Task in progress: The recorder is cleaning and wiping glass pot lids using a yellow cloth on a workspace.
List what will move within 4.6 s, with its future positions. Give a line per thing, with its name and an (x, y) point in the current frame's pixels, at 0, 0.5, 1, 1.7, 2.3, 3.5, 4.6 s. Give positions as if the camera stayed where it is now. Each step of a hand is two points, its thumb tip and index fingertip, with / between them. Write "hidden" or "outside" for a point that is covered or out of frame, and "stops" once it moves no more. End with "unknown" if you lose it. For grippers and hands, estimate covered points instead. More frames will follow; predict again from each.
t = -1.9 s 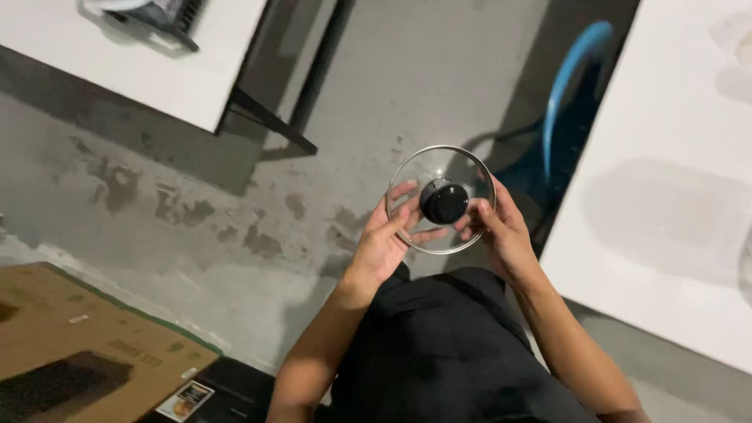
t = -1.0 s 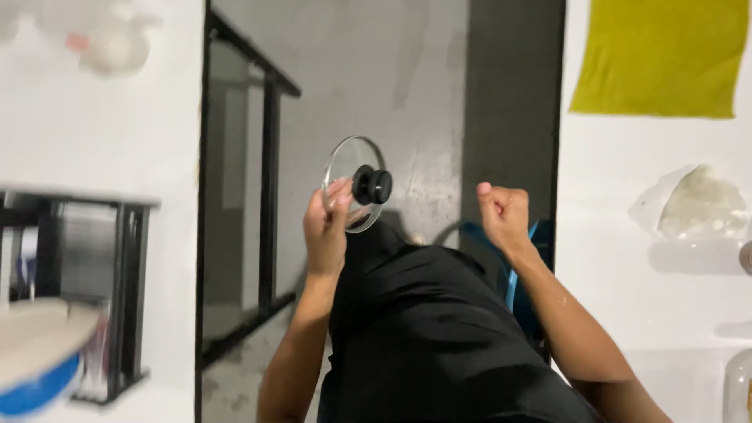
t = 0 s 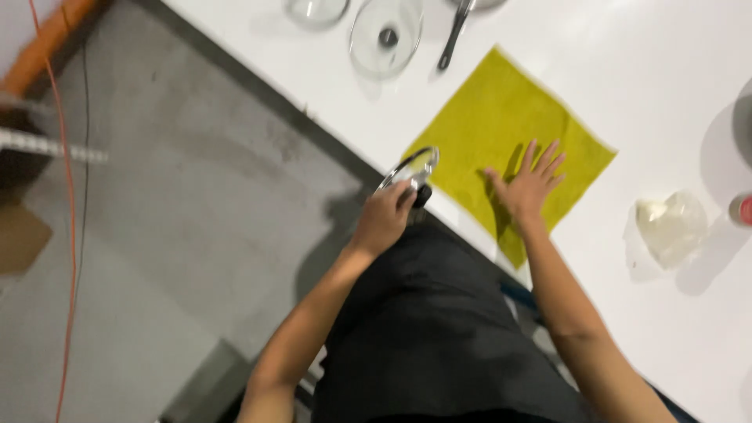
glass pot lid with large black knob: (409, 177) (450, 71) (493, 67) (506, 79) (506, 79) (506, 79) (499, 92)
yellow cloth: (509, 150) (533, 193) (542, 340) (549, 262) (563, 219) (622, 162) (519, 164)
left hand: (413, 195)/(412, 181) (424, 157)/(442, 152) (460, 145)/(479, 142) (457, 170)/(482, 146) (556, 241)/(580, 231) (595, 236)/(632, 176) (479, 90)/(480, 101)
right hand: (487, 170)/(534, 142) (569, 216)/(558, 213) (574, 357)/(586, 331) (537, 273)/(569, 268) (559, 229)/(588, 212) (620, 186)/(599, 148) (531, 181)/(545, 152)

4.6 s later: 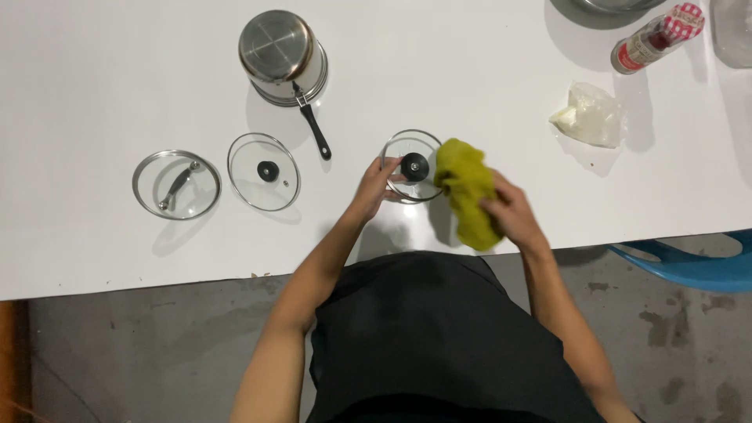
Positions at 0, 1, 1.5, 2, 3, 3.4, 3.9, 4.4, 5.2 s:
glass pot lid with large black knob: (414, 166) (397, 178) (399, 182) (385, 170) (391, 176) (395, 159) (386, 167) (416, 166) (424, 211)
yellow cloth: (468, 192) (426, 199) (414, 196) (419, 186) (412, 185) (397, 191) (410, 200) (555, 210) (460, 197)
left hand: (393, 158)/(399, 160) (393, 160)/(413, 171) (410, 170)/(418, 153) (386, 141)/(395, 148) (386, 153)/(400, 151) (386, 135)/(401, 138) (386, 147)/(404, 146) (401, 149)/(407, 152) (449, 217)/(439, 210)
right hand: (487, 198)/(476, 169) (440, 205)/(435, 184) (404, 202)/(410, 191) (423, 170)/(423, 156) (424, 169)/(420, 148) (403, 209)/(387, 196) (428, 197)/(419, 172) (542, 175)/(548, 152) (430, 161)/(427, 155)

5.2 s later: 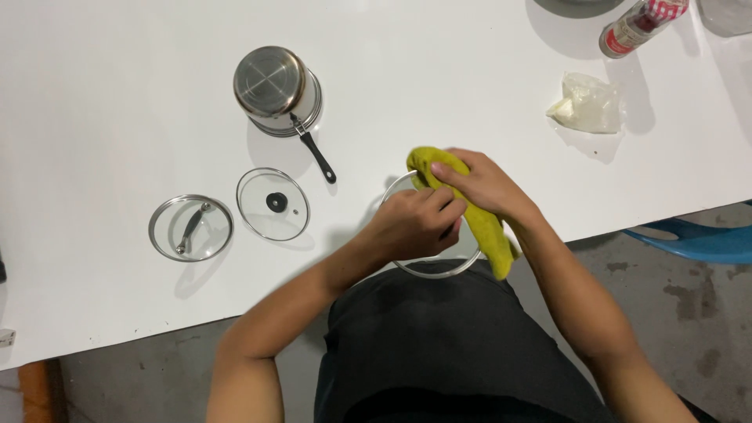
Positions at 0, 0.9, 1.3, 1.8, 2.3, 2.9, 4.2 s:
glass pot lid with large black knob: (434, 223) (442, 159) (436, 199) (426, 142) (450, 160) (424, 149) (452, 174)
yellow cloth: (466, 202) (489, 164) (477, 160) (466, 174) (488, 140) (462, 168) (463, 216)
left hand: (458, 223)/(447, 218) (390, 162)/(416, 173) (420, 162)/(448, 167) (387, 136)/(414, 111) (385, 199)/(420, 124) (388, 140)/(406, 112) (448, 179)/(456, 149)
right hand: (433, 169)/(429, 163) (498, 156)/(491, 147) (469, 168)/(463, 139) (450, 189)/(477, 137) (495, 134)/(484, 118) (465, 173)/(478, 131) (470, 167)/(469, 165)

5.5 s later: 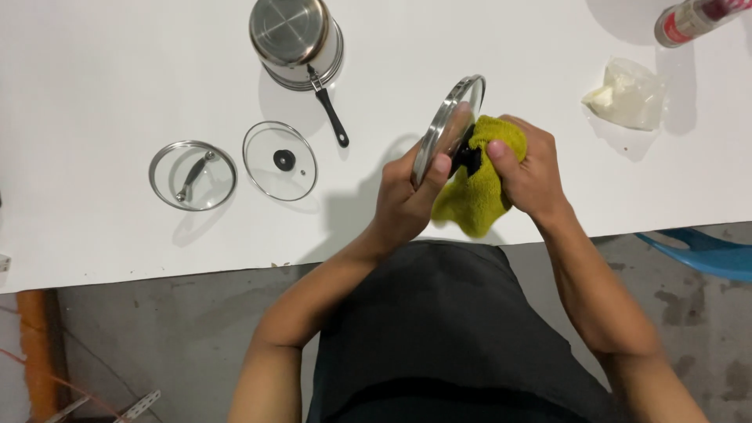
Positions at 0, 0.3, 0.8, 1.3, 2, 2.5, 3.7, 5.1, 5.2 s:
glass pot lid with large black knob: (450, 134) (446, 139) (458, 147) (444, 139) (443, 156) (454, 153) (495, 133) (517, 127) (514, 126)
yellow cloth: (482, 176) (482, 156) (475, 201) (482, 168) (480, 168) (492, 154) (361, 193) (468, 203) (452, 239)
left hand: (441, 157)/(460, 136) (449, 162)/(463, 135) (474, 240)/(470, 170) (448, 163)/(449, 125) (447, 167)/(451, 129) (399, 137)/(444, 105) (374, 185)/(392, 183) (445, 225)/(443, 204) (426, 205)/(431, 206)
right hand: (494, 139)/(481, 143) (457, 188)/(471, 154) (480, 135)/(466, 142) (463, 156)/(471, 124) (467, 165)/(468, 148) (551, 141)/(501, 122) (548, 126)/(529, 134) (601, 129)/(581, 101) (599, 131)/(575, 102)

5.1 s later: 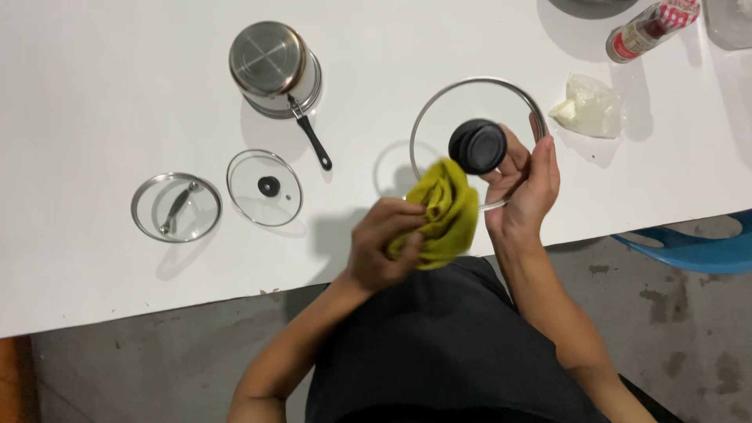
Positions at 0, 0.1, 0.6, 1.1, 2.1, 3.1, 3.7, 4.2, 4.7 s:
glass pot lid with large black knob: (478, 143) (477, 142) (444, 148) (409, 163) (422, 203) (415, 200) (413, 188) (400, 174) (407, 195)
yellow cloth: (439, 216) (428, 251) (425, 230) (546, 169) (451, 153) (453, 154) (433, 130) (442, 174) (461, 132)
left hand: (420, 238)/(416, 218) (400, 220)/(406, 222) (396, 171)/(414, 158) (350, 168)/(403, 177) (388, 172)/(413, 178) (384, 173)/(410, 181) (365, 168)/(392, 169) (343, 180)/(368, 169) (364, 168)/(401, 161)
right hand: (551, 140)/(532, 117) (551, 142)/(528, 118) (433, 259)/(429, 187) (568, 181)/(567, 137) (445, 186)/(435, 165) (449, 176)/(443, 154) (438, 150)/(419, 124) (448, 140)/(456, 110) (507, 104)/(483, 91)

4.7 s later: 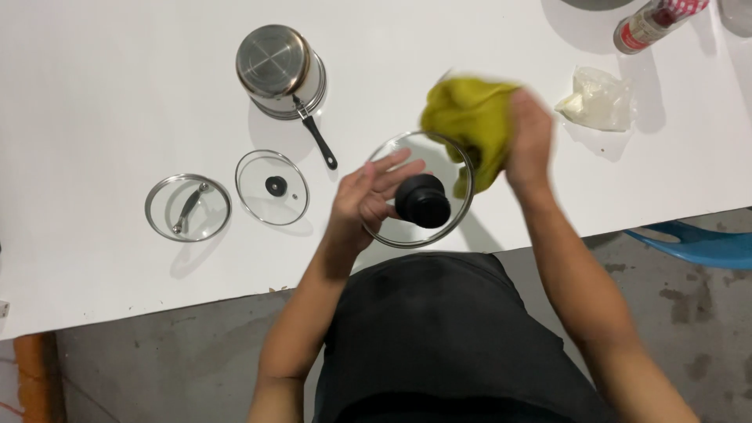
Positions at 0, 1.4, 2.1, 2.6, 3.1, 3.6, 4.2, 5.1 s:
glass pot lid with large black knob: (417, 189) (394, 166) (410, 149) (396, 142) (401, 150) (429, 144) (405, 165) (397, 176)
yellow cloth: (472, 126) (413, 120) (463, 118) (445, 132) (444, 123) (473, 147) (419, 203) (434, 198)
left hand: (374, 162)/(411, 155) (344, 143)/(391, 129) (324, 121)/(396, 107) (352, 132)/(393, 116) (356, 157)/(388, 133) (386, 143)/(372, 130) (391, 143)/(414, 169) (389, 156)/(410, 169)
right hand: (520, 97)/(495, 84) (409, 166)/(399, 122) (448, 149)/(448, 118) (430, 163)/(439, 123) (445, 134)/(438, 125) (472, 134)/(472, 120) (417, 239)/(419, 217) (427, 202)/(422, 186)

